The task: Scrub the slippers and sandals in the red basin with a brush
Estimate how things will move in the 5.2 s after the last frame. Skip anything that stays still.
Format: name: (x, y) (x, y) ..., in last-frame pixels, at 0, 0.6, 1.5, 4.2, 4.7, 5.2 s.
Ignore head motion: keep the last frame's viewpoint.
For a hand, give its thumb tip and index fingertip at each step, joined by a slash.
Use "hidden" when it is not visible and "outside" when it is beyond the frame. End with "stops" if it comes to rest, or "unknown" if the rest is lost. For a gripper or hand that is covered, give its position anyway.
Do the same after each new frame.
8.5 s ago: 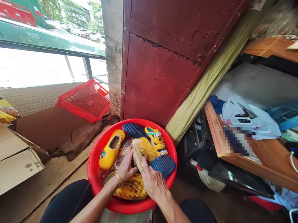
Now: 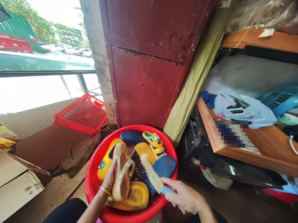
scrub brush with light blue handle: (155, 177) (127, 159) (145, 153) hidden (148, 160) (145, 164)
tan sandal with translucent strap: (121, 172) (123, 186) (121, 181) (127, 180) (131, 180) (133, 177)
left hand: (116, 159)/(123, 159) (127, 171)/(128, 161) (120, 173)/(124, 163) (129, 165)/(127, 158) (136, 163)/(137, 157) (137, 161)/(136, 160)
right hand: (168, 196)/(158, 181) (138, 176)/(129, 162) (148, 163)/(143, 154) unknown

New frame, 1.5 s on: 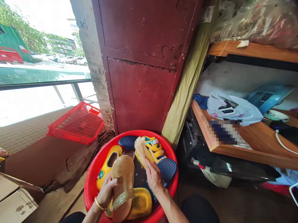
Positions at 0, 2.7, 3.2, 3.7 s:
scrub brush with light blue handle: (145, 157) hidden (148, 164) (146, 169)
tan sandal with translucent strap: (122, 188) (128, 187) (132, 187) (133, 183)
left hand: (121, 179)/(124, 169) (130, 170)/(126, 164) (136, 168)/(137, 162) (137, 166)/(136, 165)

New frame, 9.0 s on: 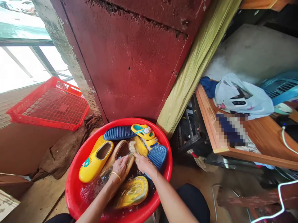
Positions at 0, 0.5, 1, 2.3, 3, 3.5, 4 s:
scrub brush with light blue handle: (137, 152) (139, 157) (132, 155) (127, 166) (130, 162) (134, 155) hidden
tan sandal with translucent strap: (123, 170) (117, 176) (116, 178) (114, 178) (116, 178) (117, 176) (117, 176)
left hand: (130, 156)/(131, 162) (124, 155)/(126, 156) (124, 153)/(125, 155) (119, 152)/(123, 155) (119, 154)/(123, 157) (121, 153)/(124, 156) (119, 154)/(123, 156)
right hand: (139, 163)/(135, 155) (138, 159)/(137, 154) (132, 164)/(131, 155) (125, 180)/(126, 166) (127, 175)/(129, 161) (133, 170)/(131, 158) unknown

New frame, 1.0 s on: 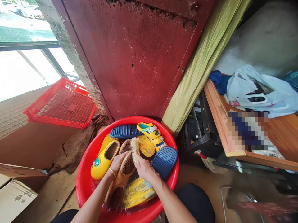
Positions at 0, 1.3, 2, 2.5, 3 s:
scrub brush with light blue handle: (137, 155) (132, 165) (135, 161) (138, 155) hidden
right hand: (137, 164)/(136, 155) (130, 180)/(131, 166) (132, 175)/(134, 161) (138, 170)/(136, 158) unknown

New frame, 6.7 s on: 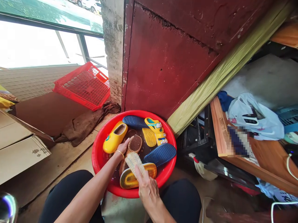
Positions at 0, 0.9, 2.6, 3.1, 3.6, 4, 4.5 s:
scrub brush with light blue handle: (136, 166) (157, 156) (147, 169) (154, 173) (153, 151) (150, 168) (152, 169)
tan sandal with translucent strap: (129, 156) (136, 151) (135, 160) (135, 163) (136, 162) (134, 167) (136, 168)
left hand: (130, 138)/(133, 143) (140, 151)/(141, 141) (140, 173)/(140, 172) (125, 150)/(127, 146) (135, 150)/(134, 152) (140, 157)/(138, 149) (138, 160)/(142, 154)
right hand: (143, 184)/(133, 168) (161, 166)/(160, 153) (147, 168)/(146, 155) (156, 178)/(149, 165) (156, 159)/(156, 147) (154, 182)/(150, 164) (157, 182)/(152, 165)

